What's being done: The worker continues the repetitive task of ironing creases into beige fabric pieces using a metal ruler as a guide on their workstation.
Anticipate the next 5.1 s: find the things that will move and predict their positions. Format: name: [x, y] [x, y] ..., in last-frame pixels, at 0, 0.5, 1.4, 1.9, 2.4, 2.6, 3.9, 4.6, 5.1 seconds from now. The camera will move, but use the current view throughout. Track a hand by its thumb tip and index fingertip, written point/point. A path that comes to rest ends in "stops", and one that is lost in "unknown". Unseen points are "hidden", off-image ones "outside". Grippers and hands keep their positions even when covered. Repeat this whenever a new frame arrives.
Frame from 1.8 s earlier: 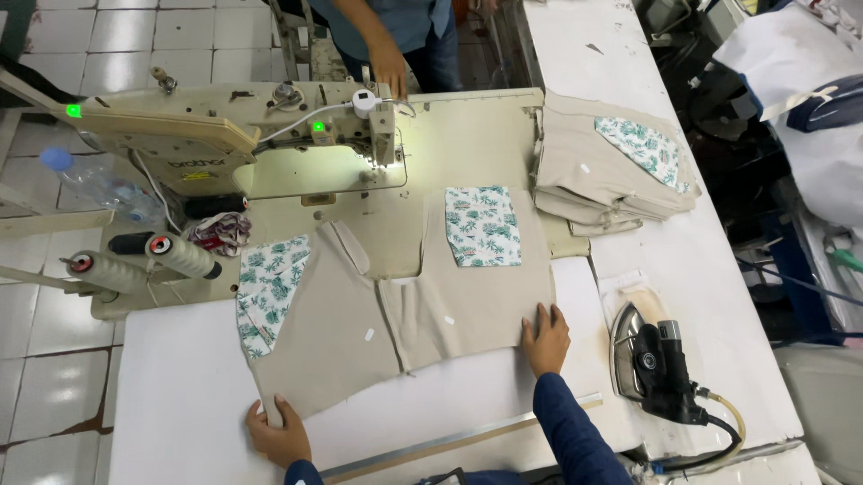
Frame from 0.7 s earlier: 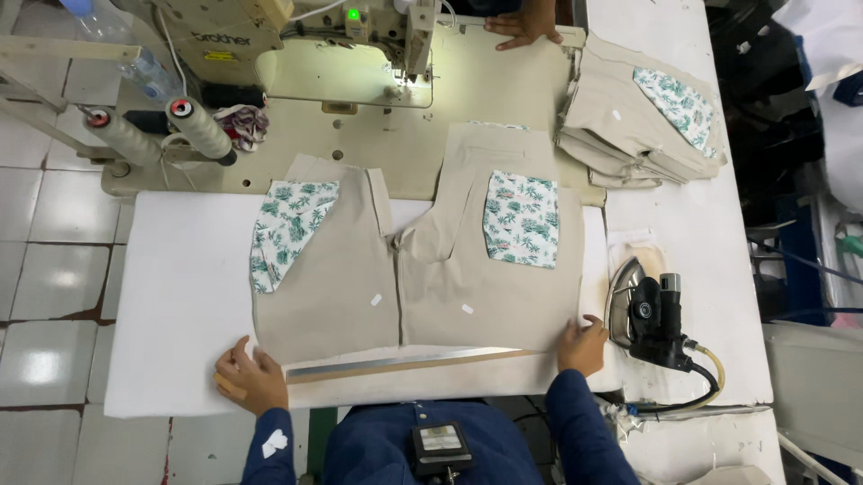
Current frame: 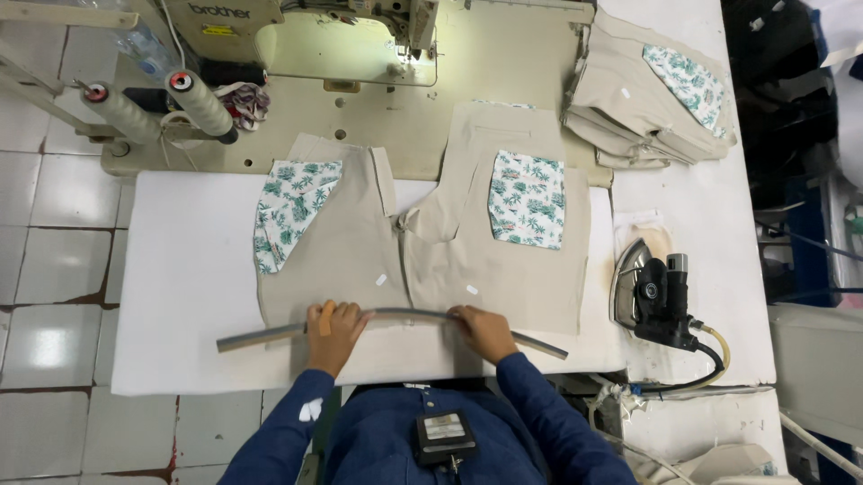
long metal ruler: [394, 314] [452, 300] [455, 300] [454, 300] [454, 300] [449, 304] [445, 309] [445, 311] [445, 303]
black and steel steam iron: [653, 296] [653, 296] [653, 296] [653, 296] [654, 298] [644, 339] [499, 343] [459, 337] [447, 335]
left hand: [379, 327]/[360, 326] [432, 316]/[416, 298] [547, 330]/[548, 329] [543, 330]/[553, 333] [546, 330]/[552, 333] [545, 330]/[551, 332] [437, 327]/[432, 324] [408, 317]/[406, 315] [382, 325]/[377, 328]
right hand: [460, 331]/[455, 323] [563, 328]/[564, 318] [560, 333]/[566, 322] [587, 321]/[584, 310] [674, 269]/[659, 293] [632, 326]/[644, 341] [474, 358]/[494, 354] [425, 349]/[449, 347] [418, 353]/[440, 346]

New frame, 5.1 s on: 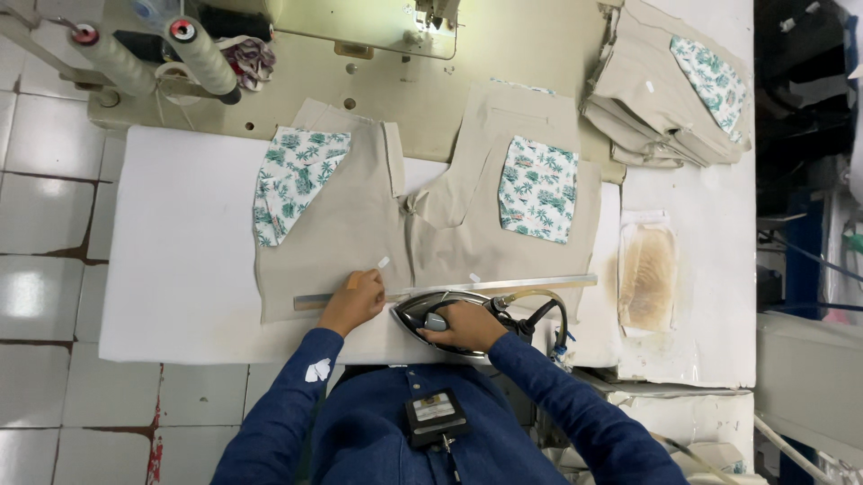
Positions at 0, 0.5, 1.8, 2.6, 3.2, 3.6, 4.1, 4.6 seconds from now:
black and steel steam iron: [449, 323] [420, 318] [347, 314] [312, 312] [284, 317] [322, 319] [576, 356] [653, 302]
left hand: [381, 306]/[377, 309] [357, 310]/[348, 312] [282, 312]/[275, 314] [261, 313]/[255, 300] [195, 384]/[190, 373] [216, 330]/[206, 318] [408, 295]/[407, 291] [451, 313]/[454, 297]
right hand: [420, 340]/[441, 334] [382, 335]/[406, 330] [305, 333]/[334, 322] [273, 341]/[307, 324] [236, 348]/[263, 322] [275, 346]/[308, 327] [575, 333]/[577, 360] [665, 264]/[661, 292]

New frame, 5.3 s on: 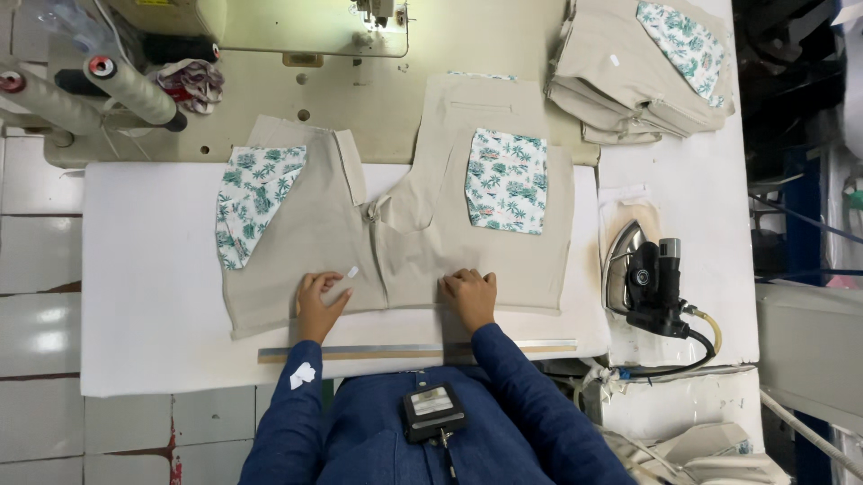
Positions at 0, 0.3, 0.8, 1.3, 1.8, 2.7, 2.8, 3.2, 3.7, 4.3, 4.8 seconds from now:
beige fabric piece with floral pockets: [394, 240] [393, 238] [394, 240] [395, 242] [396, 240] [399, 234] [400, 233] [400, 230] [402, 216] [404, 212] [391, 205]
left hand: [354, 295]/[344, 282] [354, 294]/[344, 288] [349, 292]/[346, 286] [348, 291]/[346, 286] [348, 292]/[346, 286] [351, 295]/[343, 281] [352, 296]/[343, 281] [351, 301]/[342, 283] [295, 158]/[299, 144] [310, 139]/[309, 133] [260, 163]/[256, 172]
right hand: [443, 290]/[446, 287] [445, 294]/[449, 288] [465, 283]/[467, 282] [445, 294]/[452, 290] [473, 287]/[475, 287] [356, 291]/[360, 281] [352, 290]/[360, 282] [353, 286]/[360, 275] [340, 225]/[329, 211] [484, 117]/[487, 106] [494, 167]/[488, 173]

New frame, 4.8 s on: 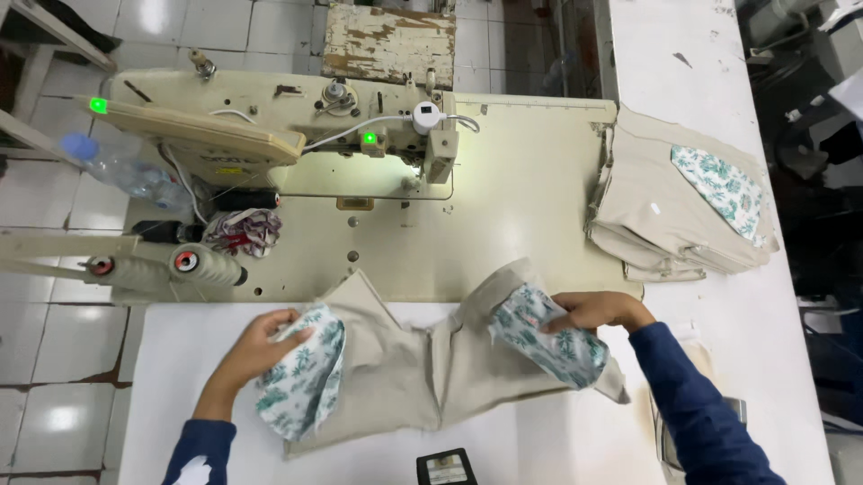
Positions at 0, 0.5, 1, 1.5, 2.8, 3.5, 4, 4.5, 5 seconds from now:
beige fabric piece with floral pockets: [438, 364] [390, 374] [408, 408] [441, 399] [441, 399] [441, 399] [444, 399] [418, 409] [406, 398]
black and steel steam iron: [731, 420] [731, 420] [731, 420] [692, 420] [586, 412] [705, 426] [718, 428] stops
left hand: [316, 336]/[310, 339] outside outside/[439, 484] [398, 471]/[395, 453] [395, 463]/[397, 456] [397, 468]/[398, 458] [366, 484]/[366, 474] outside/[336, 484] [360, 482]/[360, 450]
right hand: [544, 333]/[536, 331] [466, 471]/[464, 465] [472, 466]/[469, 467] [687, 416]/[741, 420] [574, 402]/[589, 412] [702, 398]/[726, 387] [533, 387]/[541, 367] [499, 442]/[503, 419] [454, 484]/[481, 465]

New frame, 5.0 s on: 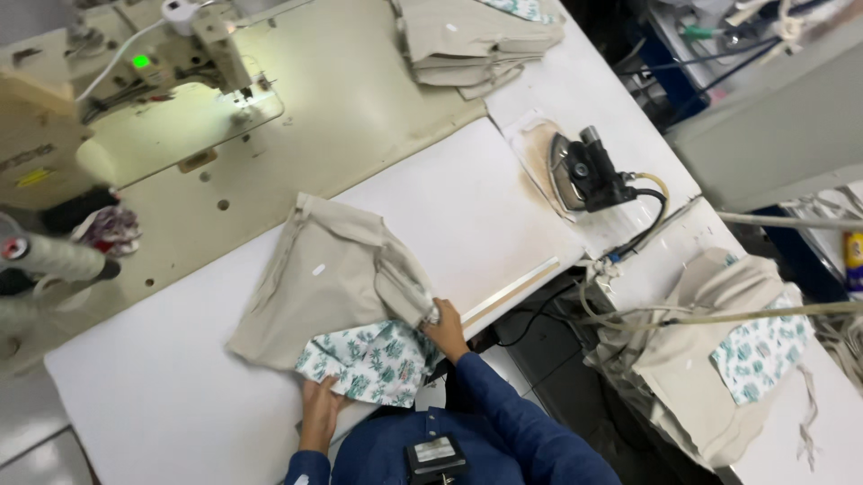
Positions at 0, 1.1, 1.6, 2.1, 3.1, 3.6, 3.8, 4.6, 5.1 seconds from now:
beige fabric piece with floral pockets: [340, 303] [766, 333] [753, 265] hidden hidden hidden hidden hidden hidden
stack of beige fabric pieces: [479, 38] [479, 38] [479, 38] [466, 21] [433, 228] [169, 412] [187, 408] [123, 453] [125, 463]
left hand: [338, 383]/[327, 365] [450, 270]/[450, 263] [448, 243]/[437, 225] [437, 238]/[427, 224] [350, 377]/[344, 369] outside outside outside outside
right hand: [413, 333]/[428, 310] [806, 362]/[815, 356] [509, 237]/[505, 238] [466, 66]/[472, 38] [444, 205]/[435, 203] [140, 447]/[148, 399] [198, 347]/[226, 286] [136, 408]/[174, 367] outside/[154, 477]

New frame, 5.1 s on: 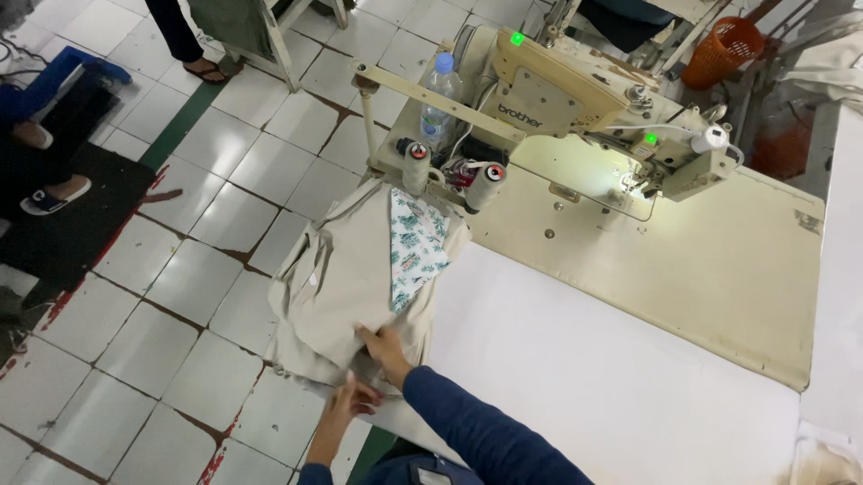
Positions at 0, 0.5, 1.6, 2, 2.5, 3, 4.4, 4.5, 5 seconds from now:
long metal ruler: [480, 447] [480, 447] [480, 447] [561, 483] [546, 430] [525, 420] stops
beige fabric piece with floral pockets: [367, 290] [519, 367] [580, 378] [584, 386] stops
left hand: [346, 379]/[372, 392] [378, 358]/[389, 337] [408, 411]/[403, 415] outside [568, 446]/[547, 428] outside outside outside outside
right hand: [357, 327]/[364, 327] outside/[725, 473] outside outside outside outside outside outside outside

